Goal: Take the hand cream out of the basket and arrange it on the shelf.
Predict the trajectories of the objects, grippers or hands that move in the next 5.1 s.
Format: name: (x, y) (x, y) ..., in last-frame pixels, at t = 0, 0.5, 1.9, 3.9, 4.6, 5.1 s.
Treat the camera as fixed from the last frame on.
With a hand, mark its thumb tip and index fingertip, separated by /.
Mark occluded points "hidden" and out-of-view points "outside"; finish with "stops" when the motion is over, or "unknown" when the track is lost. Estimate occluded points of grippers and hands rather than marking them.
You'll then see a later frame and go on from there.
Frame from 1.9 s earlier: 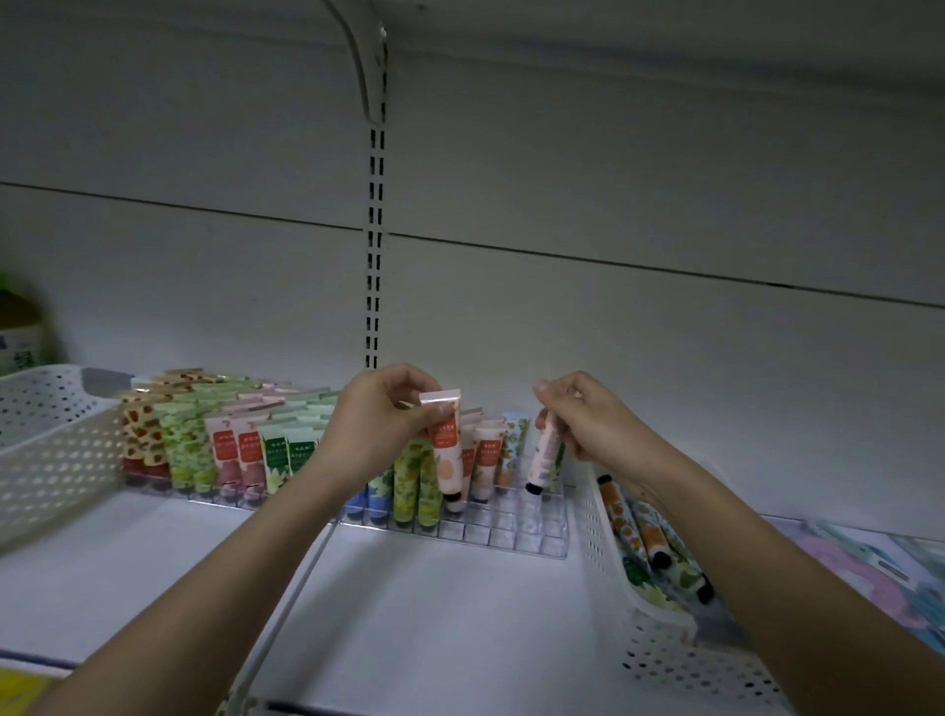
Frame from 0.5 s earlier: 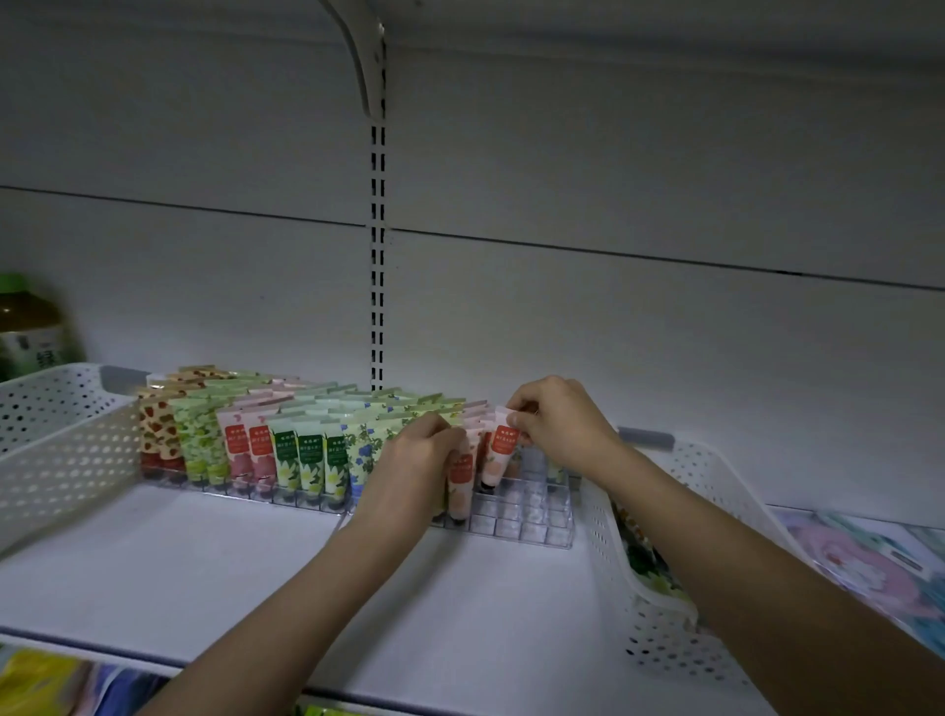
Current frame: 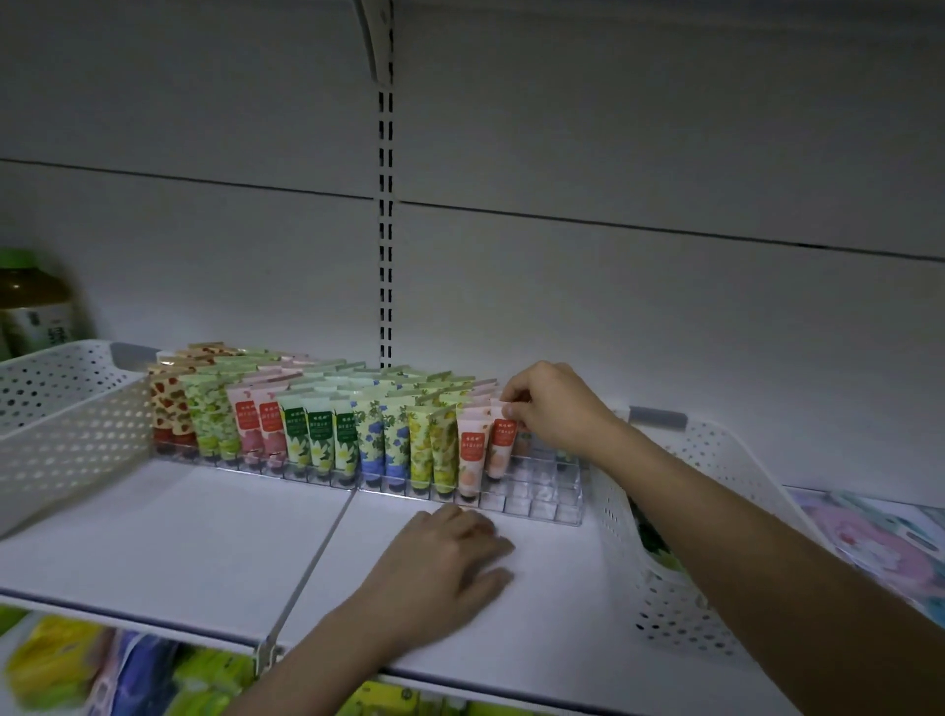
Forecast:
pink peach hand cream tube: hidden hidden hidden (769, 535) (745, 421) (602, 397)
blue orange-print hand cream tube: hidden hidden (744, 506) (765, 424) (625, 329) (517, 349)
white perforated basket with grey handles: (697, 531) (697, 531) (785, 548) (771, 551) stops
left hand: (510, 568)/(518, 535) (506, 568)/(514, 527) (685, 492)/(672, 463) (774, 406)/(764, 385) (580, 342)/(554, 343) (494, 375)/(497, 359)
right hand: (504, 407)/(498, 407) (531, 382)/(520, 384) (830, 480)/(803, 444) (762, 523)/(735, 524) (726, 378)/(715, 399) (580, 367)/(568, 362)

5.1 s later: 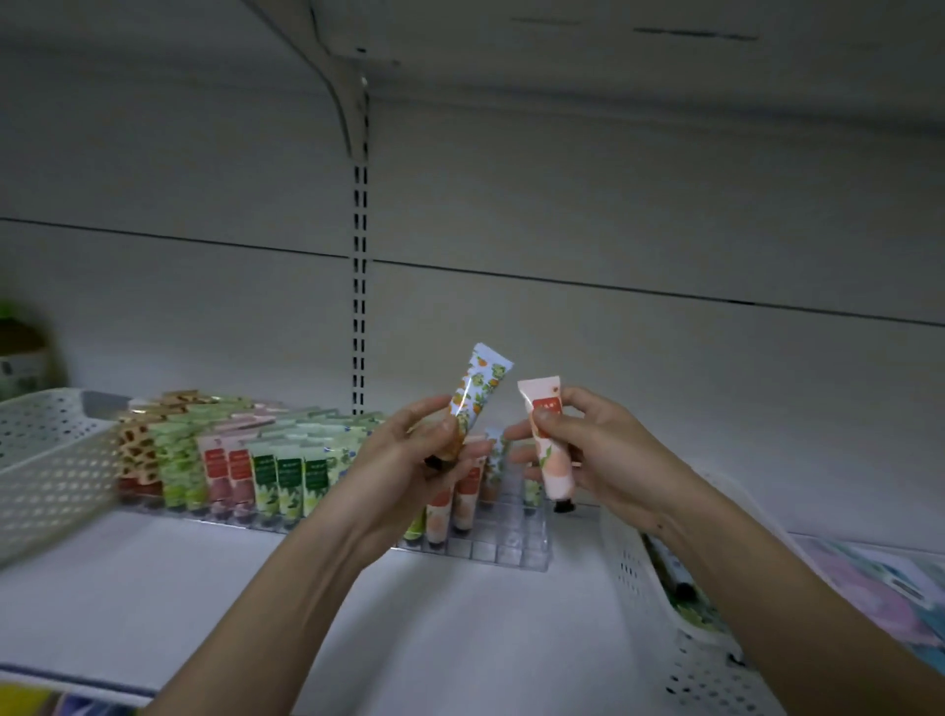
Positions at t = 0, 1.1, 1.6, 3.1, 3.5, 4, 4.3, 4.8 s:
pink peach hand cream tube: (551, 441) (468, 489) (462, 507) stops
blue orange-print hand cream tube: (472, 397) (427, 405) (447, 367) (518, 464) stops
blue orange-print hand cream tube: hidden hidden hidden (670, 551) (670, 551) (684, 559) (760, 467) (748, 474)
left hand: (453, 421)/(458, 406) (427, 386)/(414, 372) (431, 341)/(429, 333) (550, 411)/(552, 392) (665, 477)/(668, 460) (659, 489)/(669, 475) (694, 495)/(709, 482) (700, 568)/(722, 563)
right hand: (533, 413)/(523, 408) (472, 450)/(465, 458) (465, 473)/(457, 466) (589, 447)/(596, 425) (689, 507)/(684, 503) (682, 560)/(697, 573) (759, 486)/(743, 474) (742, 490)/(737, 474)

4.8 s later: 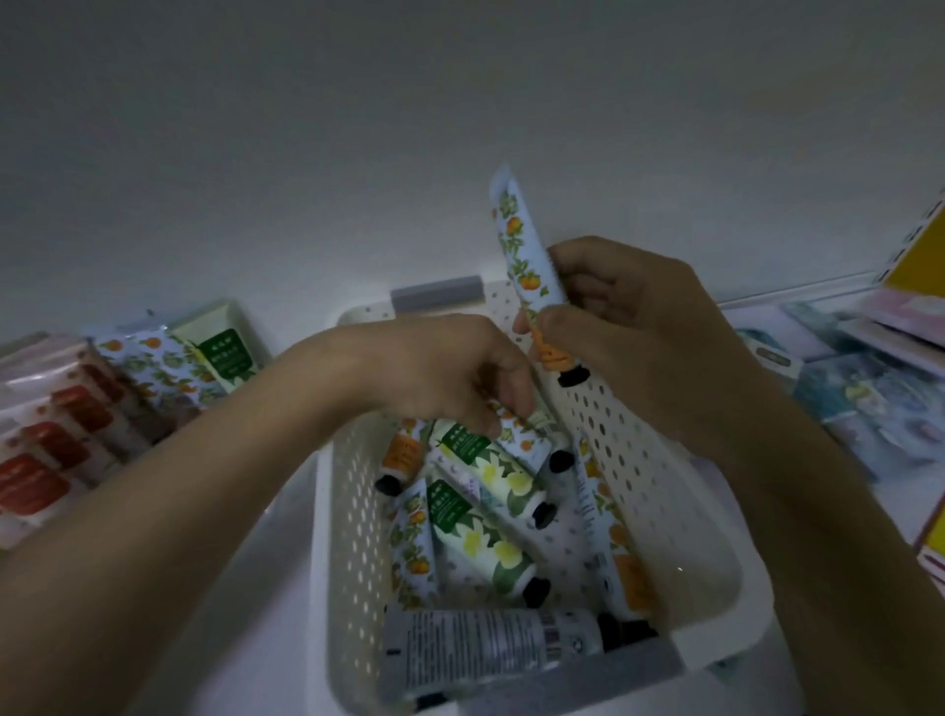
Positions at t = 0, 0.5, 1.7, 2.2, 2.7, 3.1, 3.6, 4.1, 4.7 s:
blue orange-print hand cream tube: (533, 276) (551, 246) (92, 285) (114, 364) (111, 380) (121, 390) (147, 412) (145, 384) (145, 384)
blue orange-print hand cream tube: (520, 435) (540, 374) outside (70, 402) (107, 421) (102, 422) (111, 424) (114, 405) (114, 405)
left hand: (506, 430)/(535, 413) (517, 376)/(526, 362) outside (61, 334)/(62, 319) (80, 358)/(102, 337) (60, 349)/(88, 329) (72, 337)/(96, 329) outside (294, 355)/(323, 285)
right hand: (530, 307)/(514, 282) (550, 277)/(519, 249) (106, 221)/(103, 236) (124, 284)/(133, 304) (112, 309)/(116, 319) (134, 314)/(123, 316) (150, 344)/(141, 347) (115, 249)/(127, 252) (387, 287)/(384, 283)

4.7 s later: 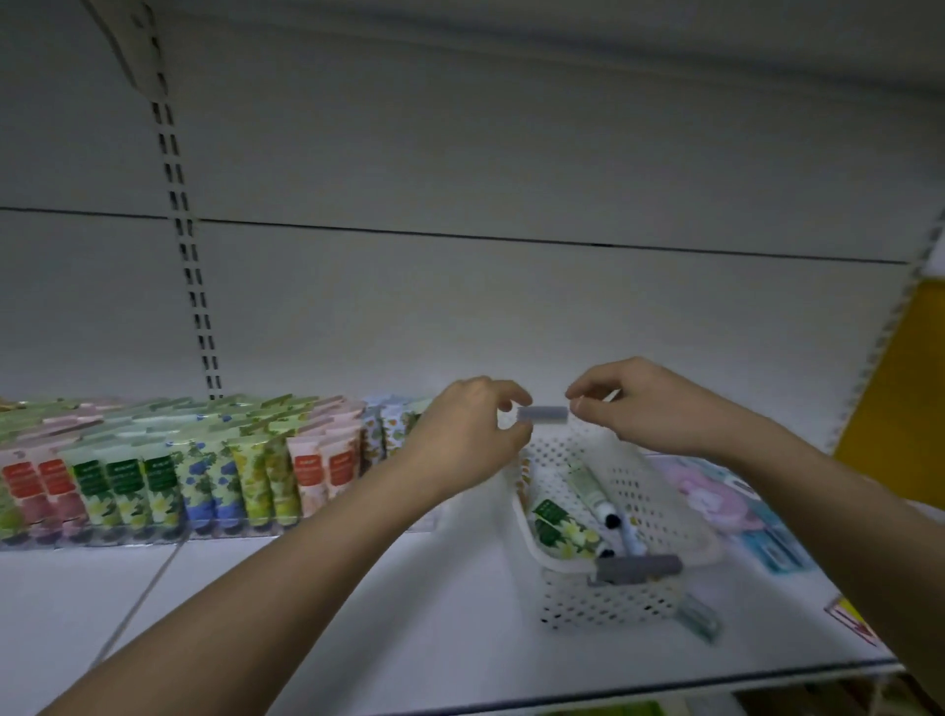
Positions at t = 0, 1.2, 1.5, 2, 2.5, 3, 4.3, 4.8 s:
blue orange-print hand cream tube: hidden (568, 425) (521, 386) (479, 458) (476, 475) (435, 420) (370, 438) (375, 446)
blue orange-print hand cream tube: hidden (538, 541) (538, 541) (534, 526) (547, 486) (549, 436) (405, 417) (423, 416)
left hand: (529, 417)/(534, 394) (581, 419)/(573, 382) (531, 373)/(512, 338) (489, 445)/(475, 389) (489, 462)/(475, 415) (446, 408)/(428, 365) (372, 400)/(372, 391) (372, 401)/(380, 395)
right hand: (569, 398)/(560, 397) (604, 447)/(591, 452) (565, 475)/(564, 479) (527, 544)/(513, 516) (548, 511)/(526, 491) (551, 399)/(542, 395) (415, 391)/(408, 387) (433, 389)/(425, 384)

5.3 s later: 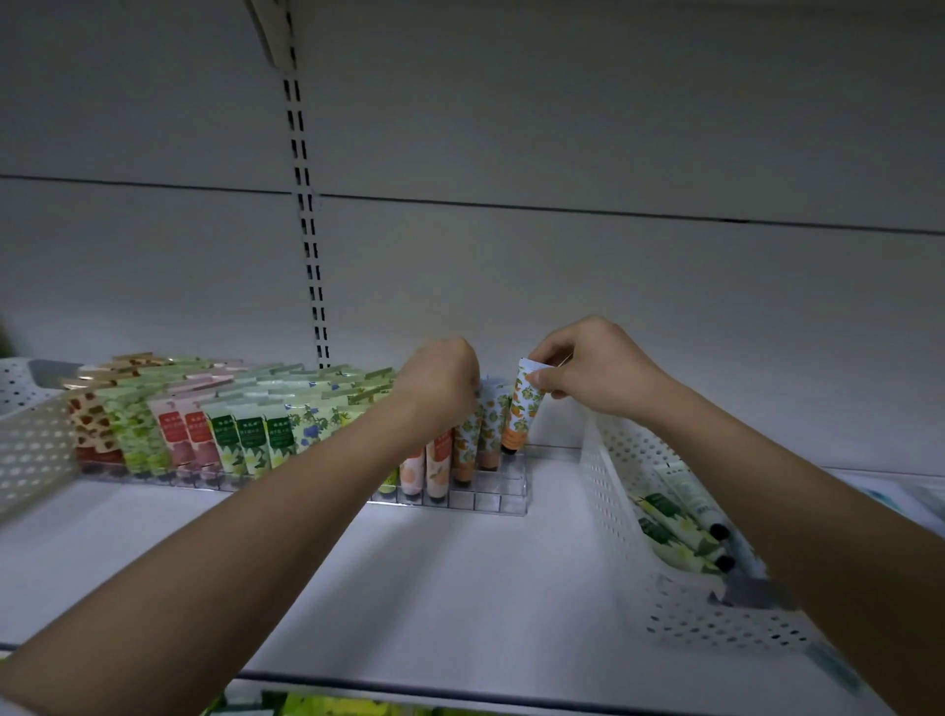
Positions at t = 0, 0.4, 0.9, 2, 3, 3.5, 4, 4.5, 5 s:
blue orange-print hand cream tube: (523, 406) (507, 415) (489, 439) (490, 431) stops
blue orange-print hand cream tube: hidden hidden hidden hidden (748, 555) (630, 416) (630, 442) (590, 387) (568, 401)
blue orange-print hand cream tube: hidden hidden hidden hidden (702, 582) (702, 582) (671, 577) (695, 509) (711, 438)
left hand: (460, 392)/(469, 382) (515, 541)/(521, 516) (503, 611)/(509, 542) (603, 455)/(619, 443) (724, 481)/(725, 484) (611, 364)/(628, 364) (613, 386)/(625, 387) (559, 338)/(578, 328) (554, 333)/(567, 325)
right hand: (533, 377)/(529, 374) (512, 386)/(510, 378) (495, 415)/(488, 405) (663, 389)/(655, 387) (761, 424)/(740, 410) unknown

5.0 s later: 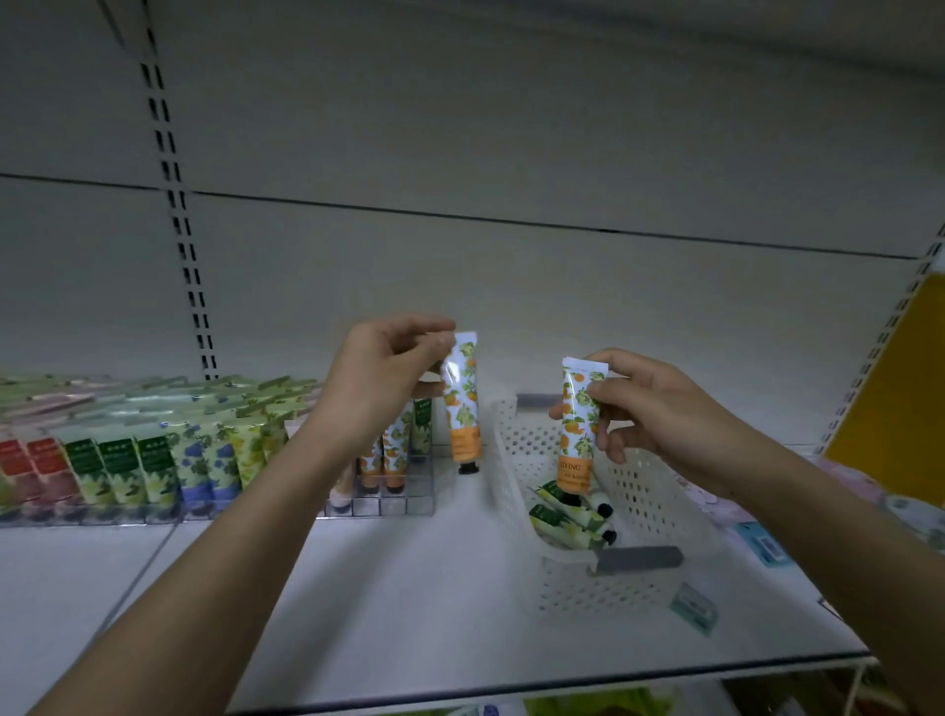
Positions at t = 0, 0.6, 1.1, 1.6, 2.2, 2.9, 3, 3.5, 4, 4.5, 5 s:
blue orange-print hand cream tube: (462, 402) (384, 419) (365, 442) (366, 464) stops
blue orange-print hand cream tube: (579, 428) (503, 423) (452, 440) (436, 442) (393, 445) (393, 457) stops
green floral hand cream tube: (570, 506) (570, 506) (570, 506) (570, 506) (570, 506) (570, 506) (570, 506) (570, 506) (573, 508) (580, 466) (511, 385)
left hand: (445, 337)/(457, 329) (363, 364)/(365, 367) (340, 399)/(352, 397) (323, 445)/(345, 445) (403, 591)/(414, 542) (399, 590)/(406, 543) (397, 589)/(405, 543) (486, 457)/(500, 437) (560, 496)/(583, 478) (566, 469)/(577, 440) (514, 394)/(518, 352)
right hand: (587, 385)/(564, 386) (511, 367)/(501, 381) (467, 397)/(453, 397) (448, 403)/(436, 400) (404, 407)/(399, 412) (404, 402)/(393, 398) (424, 387)/(414, 386) (571, 384)/(559, 385) (631, 411)/(616, 409) (648, 408)/(632, 402) (561, 458)/(561, 431)

